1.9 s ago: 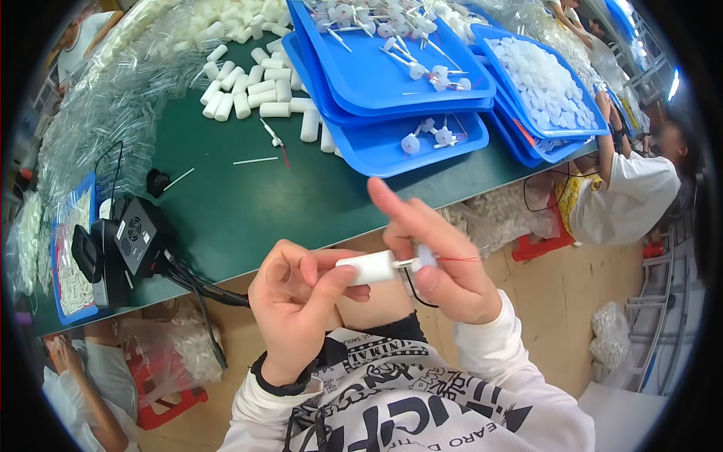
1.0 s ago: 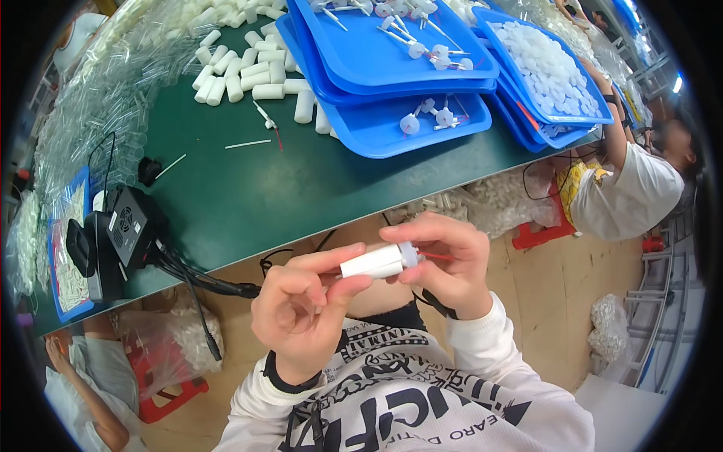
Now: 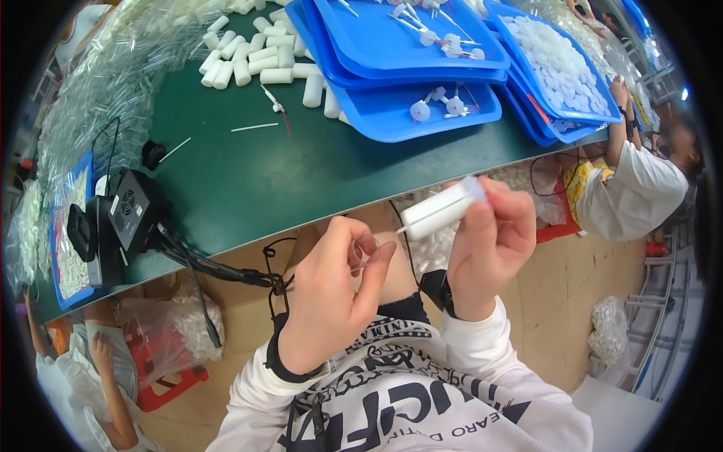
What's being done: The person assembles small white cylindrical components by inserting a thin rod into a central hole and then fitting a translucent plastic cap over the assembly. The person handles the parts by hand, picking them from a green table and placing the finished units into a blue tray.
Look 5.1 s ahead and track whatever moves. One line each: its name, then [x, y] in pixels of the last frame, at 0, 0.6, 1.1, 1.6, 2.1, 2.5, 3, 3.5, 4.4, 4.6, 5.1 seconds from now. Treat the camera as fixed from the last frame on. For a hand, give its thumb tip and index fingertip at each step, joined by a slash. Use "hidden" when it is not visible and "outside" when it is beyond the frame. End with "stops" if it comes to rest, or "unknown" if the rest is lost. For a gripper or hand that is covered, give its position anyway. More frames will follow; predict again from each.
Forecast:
white foam cylinder: [435, 212] [398, 233] [405, 246] [384, 243] [368, 264] [369, 271] [361, 265] [376, 283] stops
translucent cap with rod and red wire: [473, 190] [432, 212] [440, 234] [417, 227] [401, 252] [400, 259] [391, 252] [402, 274] [396, 266] [394, 274] [385, 276]
clear plastic tube: [358, 262] [367, 257] [366, 261] [366, 250] [365, 265] [367, 272] [359, 266] [376, 283] stops
left hand: [384, 251]/[364, 247] [391, 258]/[374, 242] [370, 265]/[367, 246] [383, 267]/[369, 230] [385, 274]/[372, 247] [388, 282]/[378, 253] [371, 265]/[373, 248] [390, 295]/[393, 271] [379, 283]/[376, 250] [373, 290]/[373, 256] [356, 295]/[366, 259]
right hand: [463, 208]/[483, 197] [423, 228]/[440, 177] [422, 249]/[417, 227] [426, 290]/[405, 200] [404, 278]/[391, 232] [405, 279]/[403, 246] [418, 249]/[413, 223] [400, 297]/[398, 259] [390, 283]/[397, 240] [388, 289]/[397, 245] [375, 292]/[389, 251]

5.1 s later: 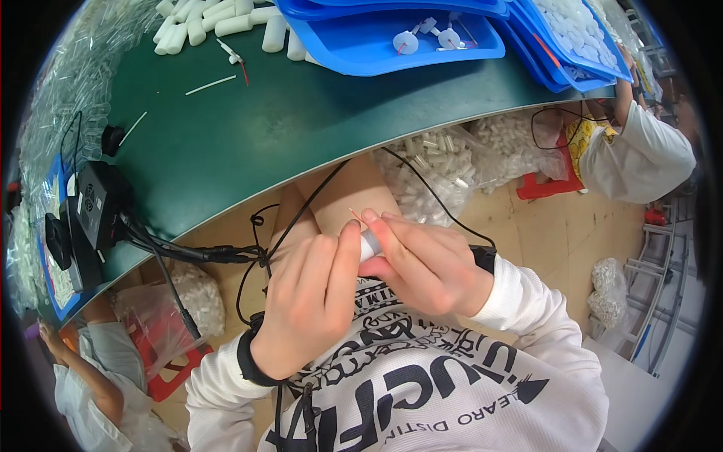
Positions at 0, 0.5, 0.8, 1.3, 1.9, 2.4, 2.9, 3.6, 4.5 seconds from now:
white foam cylinder: [365, 250] [364, 237] [351, 235] [329, 231] [344, 250] [336, 225] [344, 233] [396, 196] [420, 211]
translucent cap with rod and red wire: [373, 243] [374, 231] [370, 253] [366, 221] [389, 232] [378, 207] [389, 227] [435, 185] [461, 214]
clear plastic tube: [365, 250] [364, 237] [350, 236] [327, 233] [339, 252] [331, 226] [340, 234] [388, 199] [416, 211]
left hand: [341, 266]/[349, 224] [339, 248]/[346, 214] [337, 258]/[348, 232] [332, 258]/[288, 211] [356, 274]/[298, 264] [339, 246]/[277, 235] [333, 245]/[300, 237] [383, 219]/[342, 201] [399, 227]/[388, 200]
right hand: [362, 263]/[375, 214] [363, 254]/[363, 206] [361, 270]/[361, 229] [356, 247]/[355, 181] [369, 240]/[377, 189] [351, 238]/[378, 175] [364, 259]/[378, 194] [415, 218]/[435, 170] [436, 231]/[460, 197]

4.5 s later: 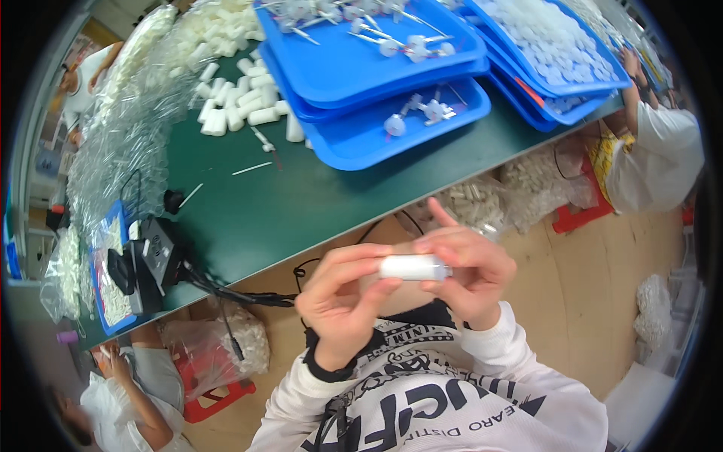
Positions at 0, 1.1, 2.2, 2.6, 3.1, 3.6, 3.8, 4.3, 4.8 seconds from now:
clear plastic tube: hidden hidden hidden hidden hidden [336, 302] [386, 291] [271, 215] [307, 244]
left hand: [395, 279]/[381, 261] [179, 158]/[169, 141] [168, 112]/[155, 120] [180, 111]/[173, 113] [157, 89]/[145, 95] [330, 329]/[345, 248] [383, 312]/[397, 268] [283, 239]/[267, 199] [317, 262]/[290, 229]
right hand: [422, 282]/[434, 255] [465, 211]/[476, 191] [437, 251]/[441, 241] [450, 251]/[441, 248] outside outside outside [340, 25]/[337, 18] [376, 226]/[355, 209]

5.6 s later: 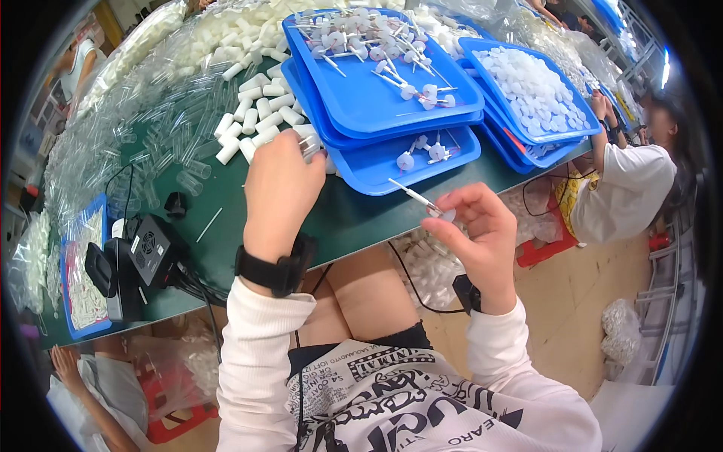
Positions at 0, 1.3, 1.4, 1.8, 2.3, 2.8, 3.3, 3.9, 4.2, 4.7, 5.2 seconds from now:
clear plastic tube: [307, 145] [279, 149] [279, 151] [307, 311] [295, 302] [330, 306] [332, 308] [325, 309] [313, 307] [311, 317] [313, 302]
translucent cap with rod and red wire: [443, 212] [459, 228] [467, 226] [484, 243] [455, 256] [443, 222] [401, 241] [398, 250] [391, 257] [379, 275] [378, 266]
white foam cylinder: hidden [295, 141] [298, 142] [357, 275] [355, 269] [380, 269] [361, 268] [365, 271] [357, 278] [351, 282] [352, 275]
left hand: [310, 157]/[296, 145] [304, 154]/[280, 152] [304, 155]/[280, 152] [359, 296]/[338, 264] [357, 282]/[337, 256] [383, 291]/[367, 256] [360, 283]/[354, 266] [367, 281]/[349, 267] [362, 293]/[341, 277] [359, 289]/[338, 273] [362, 290]/[349, 263]
right hand: [431, 224]/[445, 206] [450, 237]/[460, 222] [456, 236]/[465, 221] [459, 271]/[469, 229] [434, 277]/[432, 240] [438, 231]/[456, 214] [398, 259]/[412, 241] [391, 265]/[410, 258] [389, 270]/[392, 246] [374, 295]/[381, 272] [381, 288]/[379, 253]

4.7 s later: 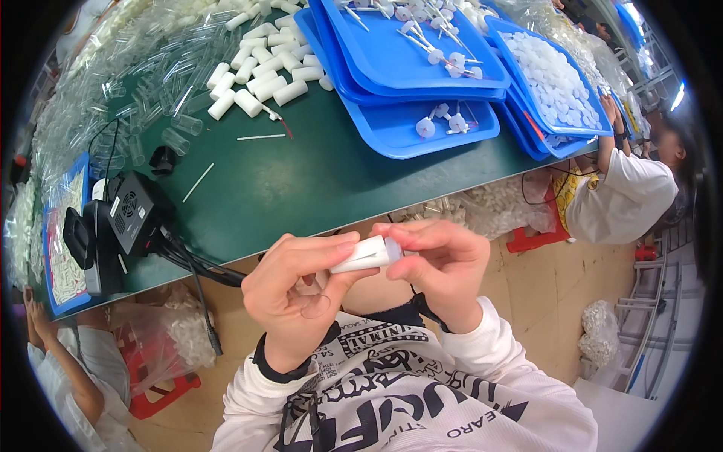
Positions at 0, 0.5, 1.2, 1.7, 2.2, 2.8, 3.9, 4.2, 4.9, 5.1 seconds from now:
clear plastic tube: [312, 294] [315, 276] [332, 265] [329, 257] [337, 262] [371, 271] [368, 279] [365, 279] [348, 270] [343, 259]
translucent cap with rod and red wire: [392, 249] [390, 239] [399, 239] [411, 240] [392, 232] [393, 264] [391, 269] [385, 267] [344, 252] [335, 245]
white foam cylinder: [359, 255] [360, 247] [371, 245] [372, 245] [363, 244] [373, 270] [369, 279] [366, 278] [348, 267] [342, 258]
left hand: [366, 263]/[347, 244] [371, 265]/[359, 233] [367, 256]/[360, 234] [347, 251]/[328, 254] [353, 259]/[330, 254] [372, 283]/[370, 248] [374, 277]/[392, 283] [373, 283]/[380, 286] [343, 271]/[362, 263] [336, 264]/[358, 254]
right hand: [385, 271]/[396, 246] [390, 264]/[392, 224] [385, 256]/[379, 226] [382, 252]/[382, 231] [371, 244]/[369, 230] [396, 277]/[384, 243] [396, 282]/[394, 253] [390, 281]/[391, 254] [358, 284]/[349, 285] [350, 270]/[337, 280]

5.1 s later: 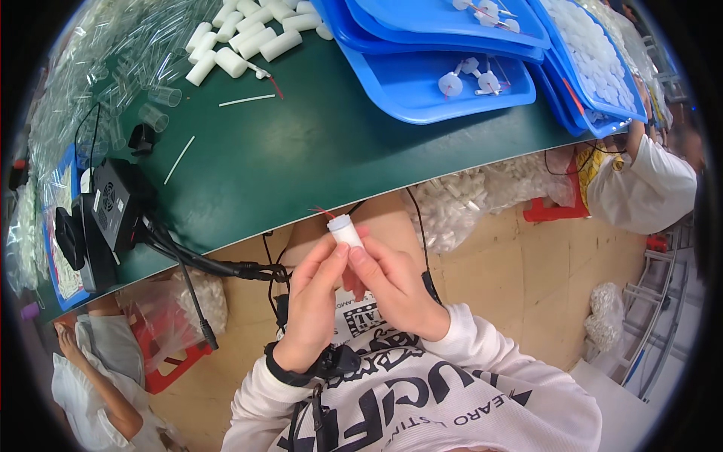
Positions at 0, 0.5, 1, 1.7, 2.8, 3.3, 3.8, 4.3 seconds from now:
clear plastic tube: [348, 240] [350, 243] [352, 245] [346, 247] [350, 240] [370, 259] [401, 284] [462, 189]
translucent cap with rod and red wire: [339, 223] [340, 219] [347, 224] [338, 218] [347, 220] [391, 245] [443, 269] [484, 188]
white foam cylinder: [347, 237] [349, 239] [352, 240] [344, 241] [350, 237] [371, 258] [405, 282] [466, 188]
left hand: [339, 246]/[365, 232] [334, 228]/[361, 228] [339, 234]/[368, 233] [331, 224]/[362, 229] [342, 230]/[358, 220] [380, 265]/[365, 227] [397, 299]/[364, 288] [407, 280]/[397, 216]
right hand: [355, 254]/[342, 262] [362, 232]/[343, 275] [358, 243]/[342, 275] [359, 226]/[337, 273] [363, 234]/[332, 258] [395, 268]/[390, 216] [426, 292]/[447, 261] [481, 190]/[485, 177]

